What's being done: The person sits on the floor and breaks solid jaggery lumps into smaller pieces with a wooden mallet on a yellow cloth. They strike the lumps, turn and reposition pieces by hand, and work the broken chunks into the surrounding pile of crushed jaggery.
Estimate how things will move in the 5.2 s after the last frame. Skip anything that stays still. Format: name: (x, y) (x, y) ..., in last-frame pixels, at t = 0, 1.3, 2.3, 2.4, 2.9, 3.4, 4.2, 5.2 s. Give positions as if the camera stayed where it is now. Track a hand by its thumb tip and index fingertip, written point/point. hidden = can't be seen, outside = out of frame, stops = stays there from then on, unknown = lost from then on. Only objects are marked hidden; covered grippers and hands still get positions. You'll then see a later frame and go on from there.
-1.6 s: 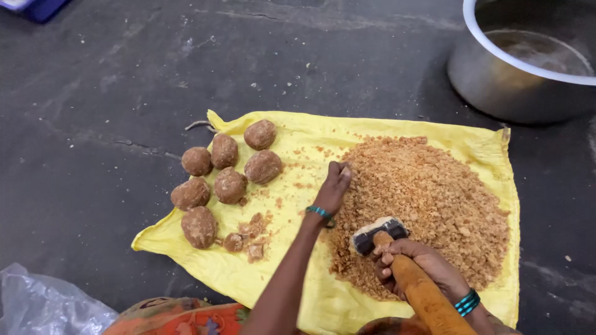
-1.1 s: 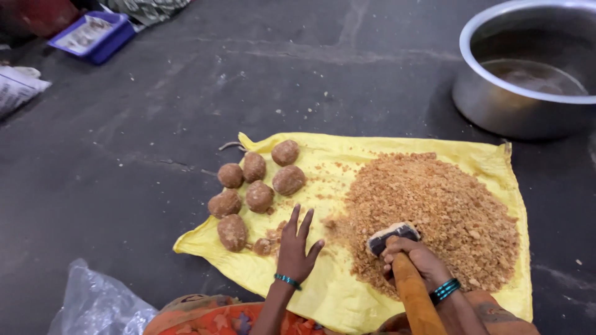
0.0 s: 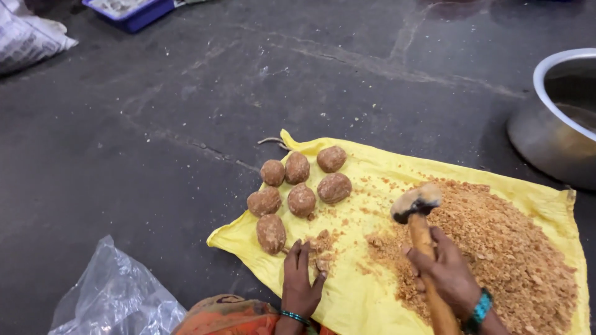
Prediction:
wooden-handled mallet: (424, 248) (419, 262) (424, 267) (430, 263) (404, 275) (434, 275) (410, 294) (409, 297)
left hand: (324, 273)/(307, 241) (323, 279)/(308, 245) (346, 310)/(317, 254) (347, 313)/(314, 253) (345, 314)/(309, 251) (345, 310)/(307, 247) (325, 242)/(292, 239) (338, 214)/(310, 212)
right hand: (404, 246)/(415, 231) (398, 259)/(407, 248) (408, 251)/(411, 248) (414, 248)/(419, 249) (388, 256)/(384, 255) (421, 272)/(424, 272) (405, 297)/(399, 298) (397, 305)/(402, 310)

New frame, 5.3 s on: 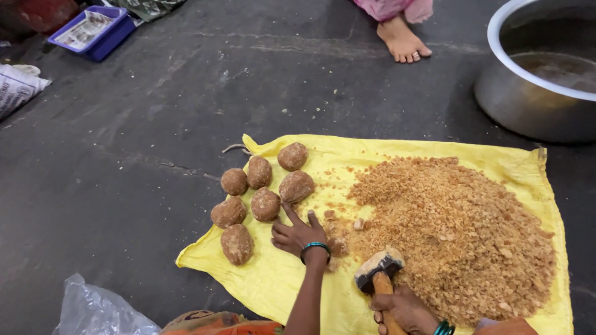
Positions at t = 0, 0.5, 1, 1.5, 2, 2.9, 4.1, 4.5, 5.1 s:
wooden-handled mallet: (384, 291) (386, 293) (387, 294) (389, 296) (389, 297) (361, 214) (355, 237) (337, 251) (373, 245)
left hand: (311, 213)/(281, 204) (306, 204)/(280, 208) (321, 220)/(317, 220) (372, 234)/(367, 224) (309, 264)/(296, 237) (260, 232)/(250, 216) (251, 219)/(239, 211) (252, 218)/(243, 212) (254, 217)/(247, 215)
right hand: (373, 302)/(378, 307) (373, 303)/(379, 308) (373, 304)/(385, 301) (374, 302)/(380, 303) (374, 303)/(377, 301) (346, 210)/(349, 204) (348, 235)/(354, 252) (321, 250)/(335, 252) (360, 256)/(373, 272)

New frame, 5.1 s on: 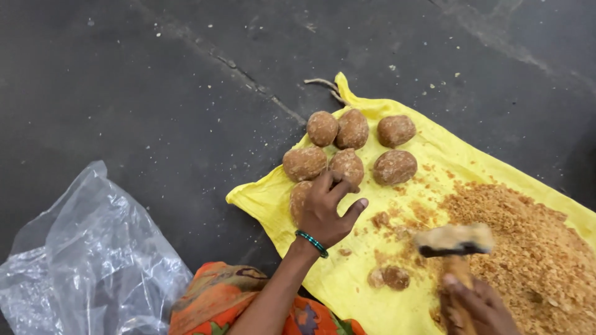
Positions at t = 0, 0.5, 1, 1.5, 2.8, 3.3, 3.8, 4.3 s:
wooden-handled mallet: (457, 276) (481, 275) (474, 290) (465, 295) (431, 248) (430, 257) (399, 254) (400, 258)
left hand: (365, 203)/(353, 194) (373, 227)/(365, 212) (371, 229)/(363, 212) (371, 221)/(361, 207) (371, 199)/(360, 188) (366, 196)/(357, 188) stops
right hand: (442, 283)/(440, 300) (463, 274)/(461, 283) (451, 290)/(454, 292) (443, 297)/(449, 299) (415, 244)/(417, 248) (410, 250)/(420, 264) (381, 241)/(385, 242) (383, 252)/(392, 260)

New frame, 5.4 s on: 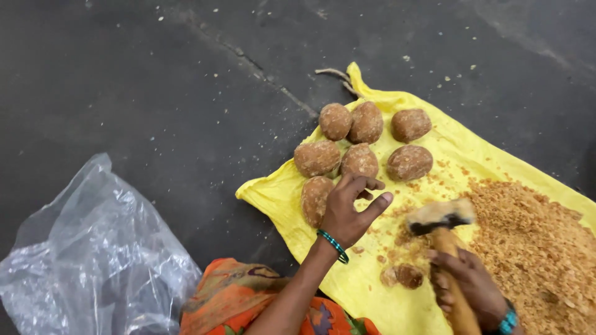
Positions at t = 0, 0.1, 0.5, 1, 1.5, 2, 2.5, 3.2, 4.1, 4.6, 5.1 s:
wooden-handled mallet: (450, 261) (469, 262) (451, 276) (488, 283) (485, 286) (467, 288) (470, 275) (471, 320) outside (497, 329) (510, 319)
dark brown jaggery chunk: (409, 276) (409, 276) (409, 276) (409, 276) (409, 276) (409, 276) (409, 276) (407, 267) (444, 249) hidden hidden
left hand: (389, 196)/(379, 187) (393, 199)/(381, 191) (391, 204)/(379, 194) (371, 264)/(361, 243) (404, 237)/(420, 224) (383, 224)/(383, 214) (388, 224)/(382, 215) (406, 275)/(412, 262) (448, 289)/(458, 267) (380, 278)/(386, 256) (221, 228)/(245, 207)
right hand: (428, 252)/(434, 263) (451, 260)/(449, 267) (432, 272)/(436, 279) (467, 275)/(466, 279) (463, 278)/(461, 272) (447, 285)/(447, 281) (448, 266)/(447, 264) (455, 326)/(461, 322) outside/(542, 306) (487, 303)/(481, 290) (502, 282)/(494, 279)

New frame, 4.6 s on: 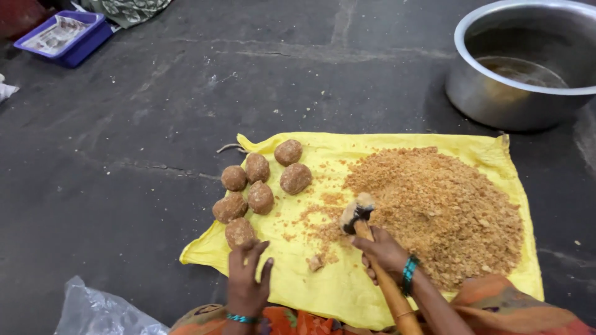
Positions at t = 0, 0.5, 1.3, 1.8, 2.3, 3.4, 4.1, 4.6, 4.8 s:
wooden-handled mallet: (374, 256) (372, 243) (391, 248) (387, 252) (385, 252) (386, 251) (382, 244) (380, 230) (385, 241)
left hand: (270, 258)/(264, 241) (148, 271)/(168, 254) (190, 253)/(205, 245) (190, 253)/(205, 243) (190, 252)/(208, 243) (194, 251)/(212, 242) (194, 247)/(214, 237) stops
right hand: (350, 240)/(362, 235) (351, 221)/(356, 222) (377, 226)/(376, 234) (370, 230)/(372, 239) (371, 232)/(369, 244) (373, 232)/(372, 241) (368, 225)/(373, 242) (365, 206)/(364, 211) (369, 221)/(370, 229)

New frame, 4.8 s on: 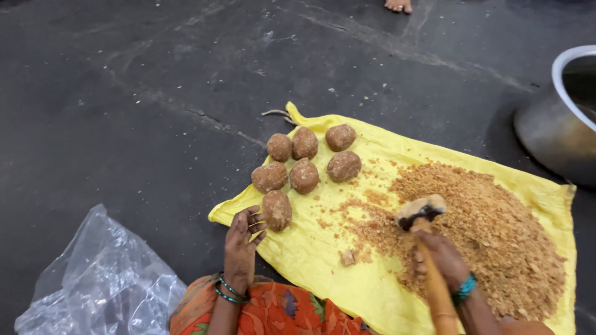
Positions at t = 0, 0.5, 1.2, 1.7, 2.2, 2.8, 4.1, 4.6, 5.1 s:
wooden-handled mallet: (429, 258) (427, 263) (433, 251) (425, 249) (430, 262) (414, 253) (450, 249) (466, 248) (424, 249)
left hand: (240, 214)/(257, 208) (239, 213)/(257, 208) (245, 212)/(261, 209) (243, 216)/(262, 211) (353, 205)/(319, 196) (303, 221)/(314, 219) (353, 258)/(356, 247) (356, 239)/(352, 217) (338, 264)/(329, 234)
right hand: (417, 233)/(414, 241) (414, 230)/(414, 238) (420, 225)/(413, 230) (411, 221)/(406, 228) (414, 243)/(416, 248) (398, 231)/(400, 229) (438, 227)/(434, 234) (455, 224)/(447, 230) (409, 223)/(407, 230)

